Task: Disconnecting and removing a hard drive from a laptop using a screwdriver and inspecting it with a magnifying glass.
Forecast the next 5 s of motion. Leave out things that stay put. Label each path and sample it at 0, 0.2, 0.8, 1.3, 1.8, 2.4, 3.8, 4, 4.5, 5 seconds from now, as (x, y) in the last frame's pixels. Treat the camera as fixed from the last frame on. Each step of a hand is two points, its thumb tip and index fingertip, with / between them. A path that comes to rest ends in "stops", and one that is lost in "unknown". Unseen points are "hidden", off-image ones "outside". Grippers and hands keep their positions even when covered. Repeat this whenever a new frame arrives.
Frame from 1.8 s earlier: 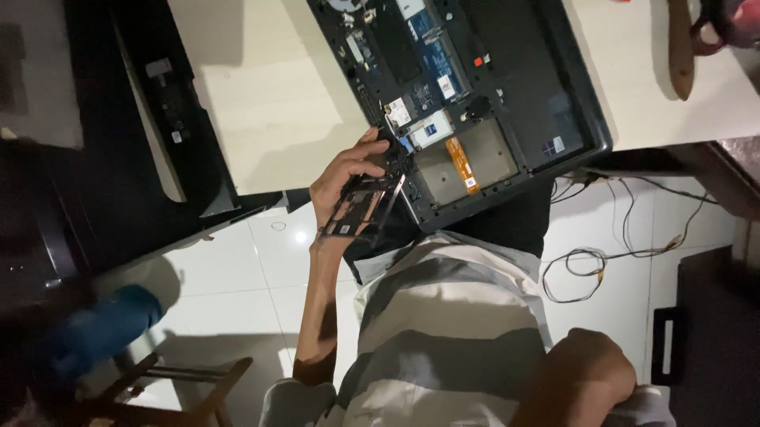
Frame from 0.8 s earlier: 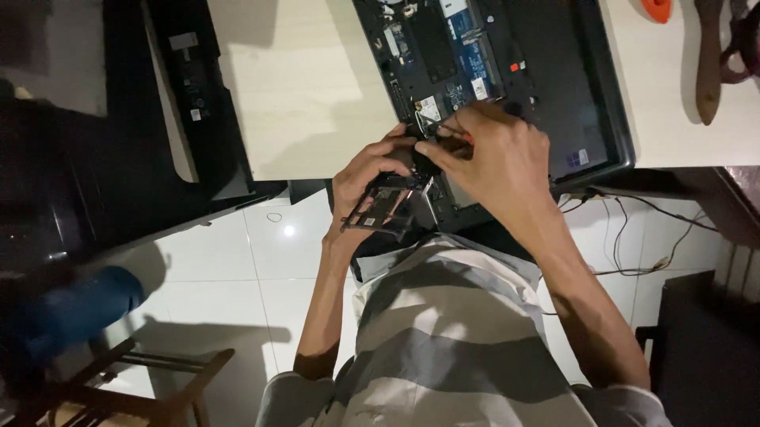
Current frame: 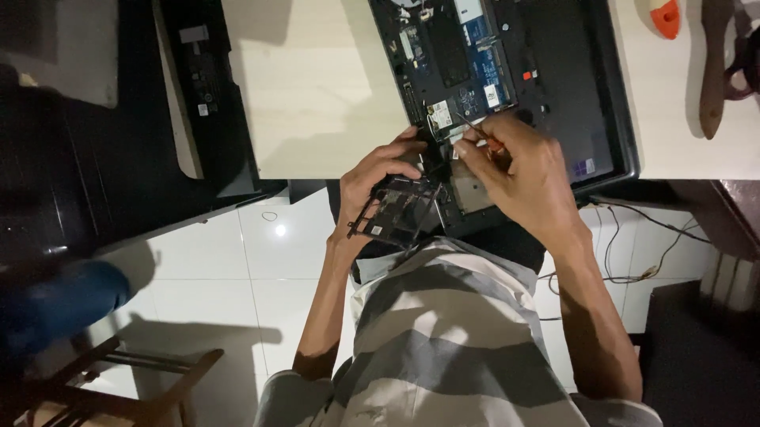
hard drive in metal caddy: (398, 212) (382, 202) (339, 176) (356, 182) (440, 200) (472, 154) outside stops
screwdriver with amber handle: (489, 141) (492, 139) (508, 166) (498, 178) (536, 216) (553, 200) (600, 76) (599, 78) (601, 83) (596, 87)
left hand: (403, 193)/(412, 137) (406, 192)/(412, 148) (403, 175)/(395, 155) (409, 191)/(400, 152) (438, 169)/(438, 148) (417, 144)/(416, 116) (475, 47)/(476, 24) stops
right hand: (462, 147)/(469, 143) (467, 143)/(467, 134) (464, 162)/(461, 141) (448, 179)/(449, 151) (491, 198)/(474, 187) (506, 188)/(512, 173) (563, 48)/(568, 21) (561, 51)/(566, 25) (563, 53)/(569, 26) (563, 55)/(566, 32)

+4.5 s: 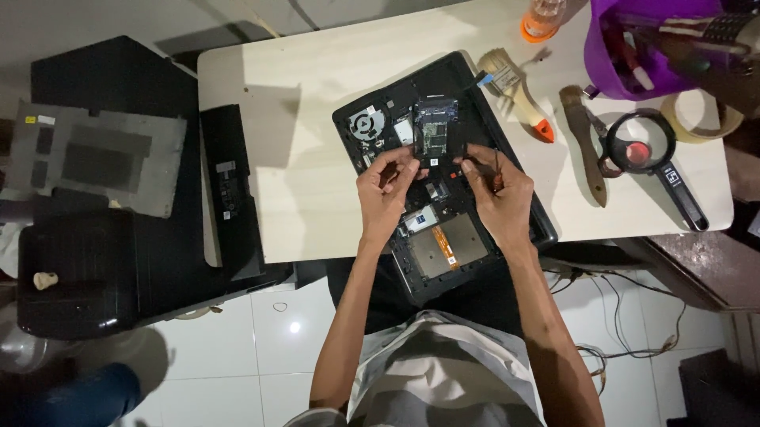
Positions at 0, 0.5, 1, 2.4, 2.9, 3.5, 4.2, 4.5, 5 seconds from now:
hard drive in metal caddy: (436, 132) (435, 133) (429, 142) (404, 151) (405, 152) (401, 149) (409, 136) stops
black magnifying glass: (641, 146) (641, 146) (641, 146) (639, 148) (641, 147) (650, 130) (427, 180) (427, 188) (420, 188)
left hand: (416, 162)/(414, 149) (415, 164)/(413, 151) (433, 170)/(422, 142) (375, 169)/(420, 151) (374, 169)/(417, 150) (372, 164)/(415, 143) (375, 176)/(387, 160) (391, 185)/(382, 156) (378, 185)/(370, 164)
right hand: (466, 163)/(465, 147) (467, 164)/(465, 151) (447, 180)/(453, 164) (641, 179)/(662, 167) (664, 188)/(691, 175) (646, 179)/(659, 168) (454, 198)/(469, 178) (453, 210)/(472, 191) (453, 210)/(469, 192)

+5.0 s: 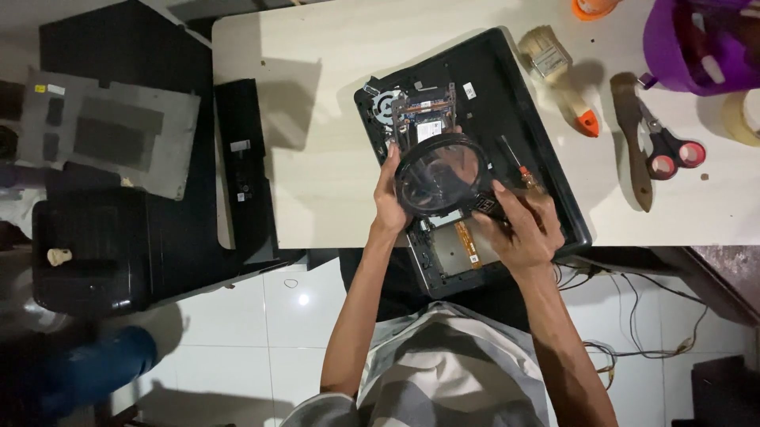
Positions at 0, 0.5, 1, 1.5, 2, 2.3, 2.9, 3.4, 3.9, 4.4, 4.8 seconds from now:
black magnifying glass: (443, 177) (449, 170) (446, 169) (431, 211) (435, 203) (441, 212) (440, 219) (437, 220) (439, 211) (439, 196) (439, 185)
left hand: (398, 171)/(389, 147) (391, 150)/(425, 150) (401, 156)/(418, 145) (395, 160)/(426, 139) (394, 139)/(434, 123) (391, 140)/(433, 122) (388, 144)/(432, 121) (384, 147)/(430, 120) (381, 155)/(427, 124) (412, 180)/(400, 149) (429, 178)/(404, 152)
right hand: (481, 206)/(500, 187) (484, 208)/(502, 185) (484, 210)/(500, 188) (486, 234)/(505, 215) (488, 229)/(505, 212) (491, 237)/(507, 221) (490, 247)/(506, 225) (486, 248)/(502, 226) (489, 240)/(508, 221) (491, 231)/(512, 213) (485, 226)/(507, 207)

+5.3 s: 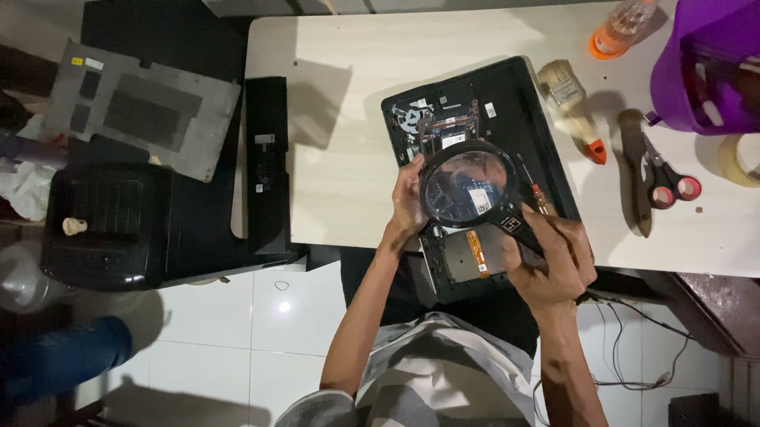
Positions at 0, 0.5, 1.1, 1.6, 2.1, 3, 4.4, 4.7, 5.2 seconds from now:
hard drive in metal caddy: (451, 133) (451, 147) (451, 143) (452, 141) (457, 142) (453, 137) (410, 130) (410, 129) (368, 119)
screwdriver with amber handle: (541, 198) (541, 198) (541, 198) (541, 198) (541, 198) (539, 196) (471, 195) (470, 197) (430, 178)
black magnifying glass: (469, 186) (552, 164) (664, 183) (667, 178) (678, 179) stops
left hand: (444, 188)/(422, 161) (417, 154)/(468, 145) (420, 154)/(468, 141) (422, 154)/(466, 134) (426, 157)/(472, 142) (422, 152)/(462, 134) (381, 148)/(436, 116) (379, 144)/(434, 115) (343, 137)/(393, 106)
right hand: (506, 232)/(527, 214) (581, 223)/(594, 202) (679, 232)/(697, 223) (685, 226)/(711, 210) (603, 207)/(625, 199) (529, 193)/(533, 184) (476, 202)/(486, 198) (477, 201)/(483, 196) (499, 200)/(503, 204)

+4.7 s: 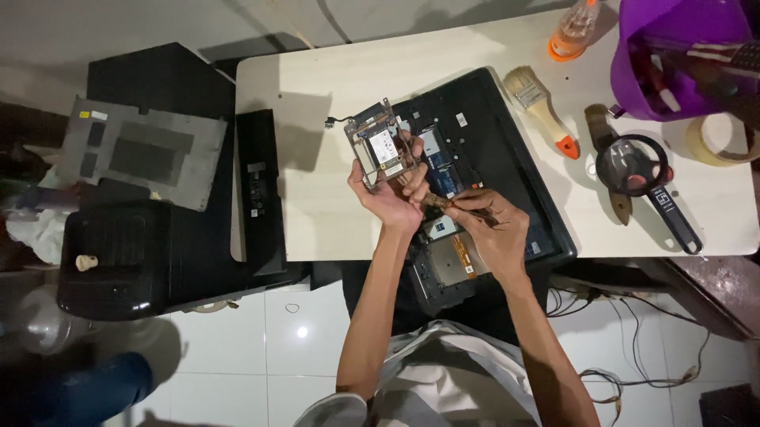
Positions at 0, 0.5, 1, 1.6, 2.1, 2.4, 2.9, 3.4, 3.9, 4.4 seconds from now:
hard drive in metal caddy: (381, 146) (342, 140) (334, 137) (335, 136) (365, 143) (369, 149) (382, 154) (400, 150) (404, 131) (413, 130)
screwdriver with amber handle: (442, 203) (404, 189) (400, 186) (399, 188) (425, 203) (433, 204) (440, 204) (481, 210) (472, 193) (466, 189)
left hand: (354, 162)/(403, 131) (320, 159)/(364, 126) (310, 158)/(354, 122) (310, 157)/(357, 121) (336, 161)/(388, 130) (343, 165)/(391, 135) (353, 171)/(405, 140) (375, 163)/(411, 140) (375, 140)/(404, 154) (412, 146)/(413, 128)
right hand: (449, 206)/(455, 200) (466, 203)/(472, 207) (448, 203)/(438, 198) (441, 209)/(434, 198) (448, 211)/(450, 189) (450, 213)/(459, 196) (452, 208)/(449, 197) (490, 193)/(471, 185) (457, 192)/(451, 172) (458, 188)/(453, 172)

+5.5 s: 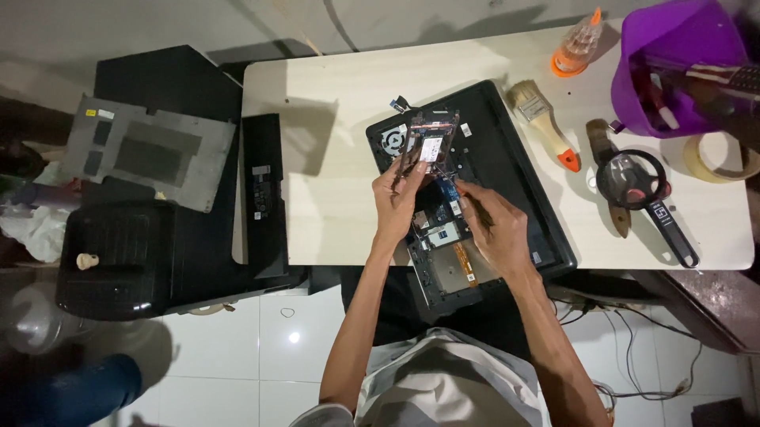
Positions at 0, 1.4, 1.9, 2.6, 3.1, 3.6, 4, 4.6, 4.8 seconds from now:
hard drive in metal caddy: (430, 145) (437, 156) (440, 158) (435, 156) (436, 154) (434, 154) (435, 150) (431, 154) (430, 155)
screwdriver with amber handle: (473, 202) (465, 186) (469, 193) (471, 193) stops
left hand: (425, 163)/(425, 149) (436, 170)/(439, 160) (435, 170)/(440, 162) (433, 171)/(439, 165) (433, 169)/(439, 164) (433, 169)/(439, 162) (434, 171)/(435, 158) (431, 174)/(429, 161) (429, 173)/(428, 163)
right hand: (463, 200)/(457, 186) (473, 188)/(460, 188) (462, 197)/(455, 185) (468, 191)/(467, 184) (465, 193)/(466, 182) stops

